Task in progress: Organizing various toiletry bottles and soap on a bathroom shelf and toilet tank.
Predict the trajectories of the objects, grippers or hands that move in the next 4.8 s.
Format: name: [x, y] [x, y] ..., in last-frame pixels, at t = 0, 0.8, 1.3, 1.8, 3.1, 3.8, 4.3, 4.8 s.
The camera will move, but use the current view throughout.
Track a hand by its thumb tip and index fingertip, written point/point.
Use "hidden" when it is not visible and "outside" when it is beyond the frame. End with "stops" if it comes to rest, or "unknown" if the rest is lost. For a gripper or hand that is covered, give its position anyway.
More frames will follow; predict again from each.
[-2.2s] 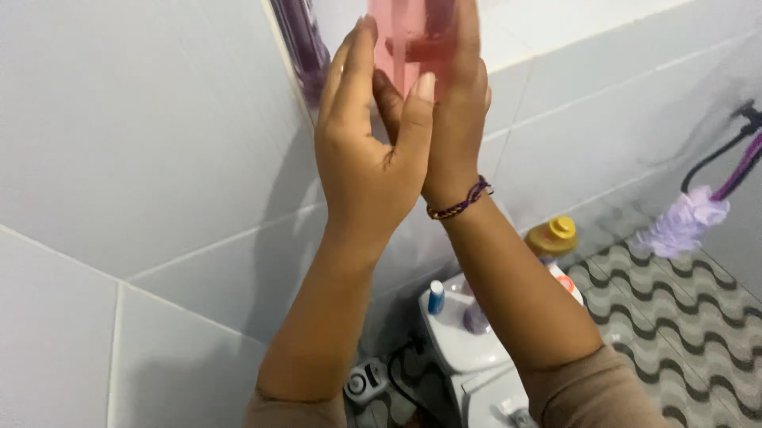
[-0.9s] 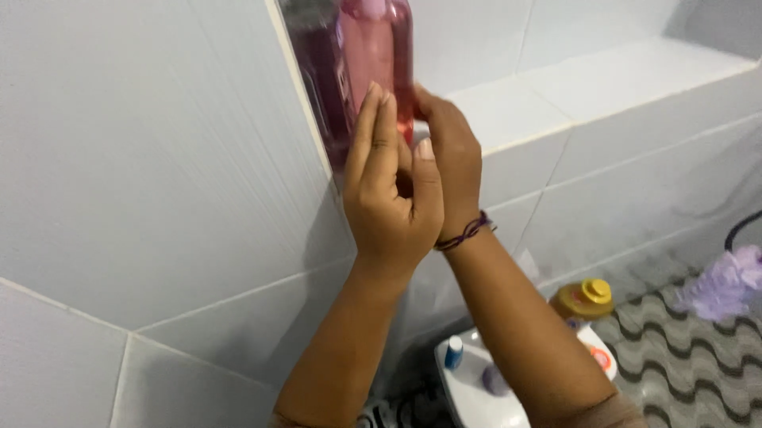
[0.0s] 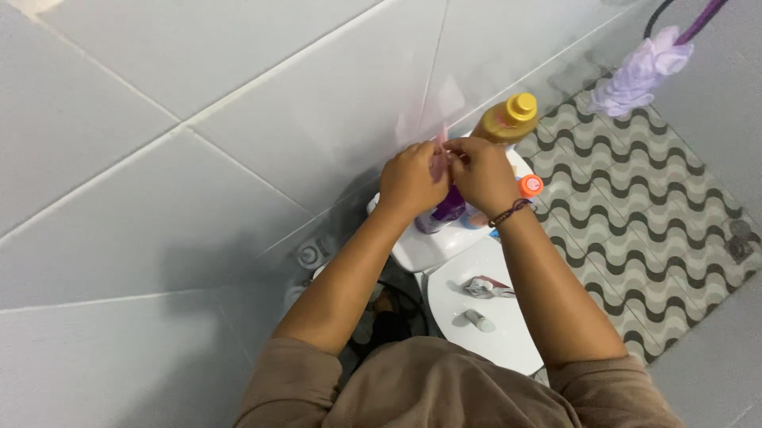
pink lotion tube: [441, 152] [439, 145] [436, 137] [448, 91] hidden outside hidden hidden
blue and orange Vixal bottle: [506, 202] [488, 200] [478, 193] [482, 187] stops
left hand: [447, 169]/[437, 156] [442, 159]/[423, 161] [427, 139]/[419, 147] [427, 84]/[415, 108] outside outside [337, 71]/[318, 7] [450, 221]/[428, 179]
right hand: [448, 157]/[442, 147] [460, 218]/[478, 199] [472, 224]/[495, 178] [451, 184]/[463, 161] unknown

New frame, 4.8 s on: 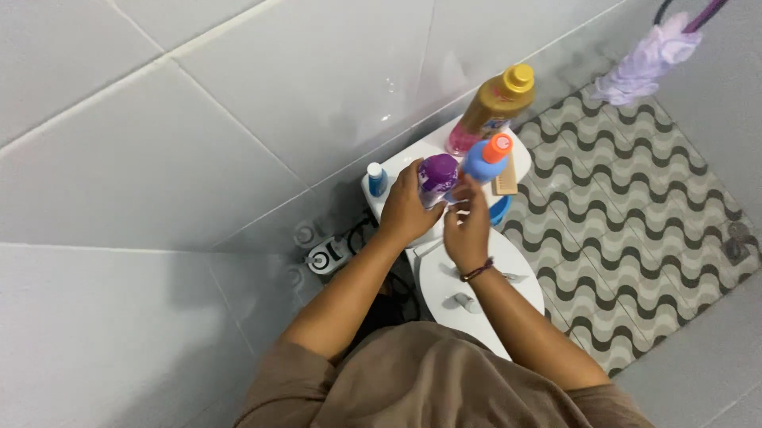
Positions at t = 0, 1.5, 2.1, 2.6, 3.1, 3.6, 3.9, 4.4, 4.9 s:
purple and white Klin bottle: [436, 181] hidden outside hidden hidden hidden hidden hidden hidden
blue and orange Vixal bottle: [482, 164] [482, 164] [482, 164] [482, 164] [474, 165] outside outside hidden hidden

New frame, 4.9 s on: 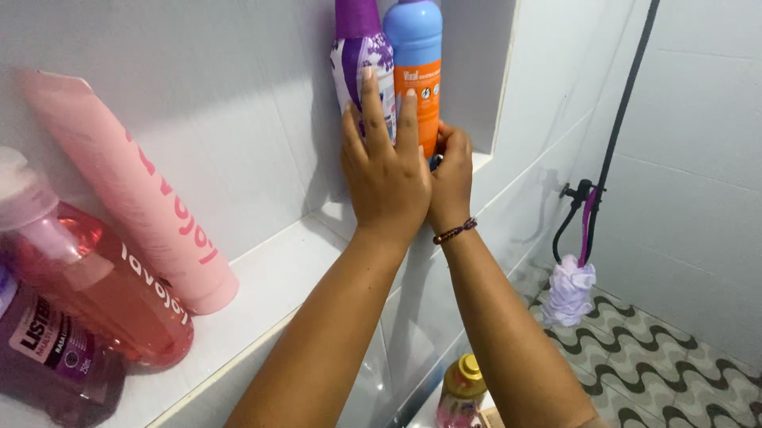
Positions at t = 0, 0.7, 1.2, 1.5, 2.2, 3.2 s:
blue and orange Vixal bottle: [417, 83] hidden hidden hidden [404, 101] [404, 101]
gold and pink Klin bottle: [461, 392] [461, 392] [466, 381] [462, 367] [591, 154] [464, 57]
left hand: [402, 132]/[408, 92] [492, 288]/[486, 258] [478, 400]/[450, 358] [475, 378]/[449, 344] [547, 120]/[523, 94] [492, 113]/[464, 60]
right hand: [418, 148]/[433, 131] [511, 337]/[509, 324] [472, 400]/[480, 366] [469, 394]/[482, 347] [502, 159]/[643, 114] [477, 118]/[492, 97]

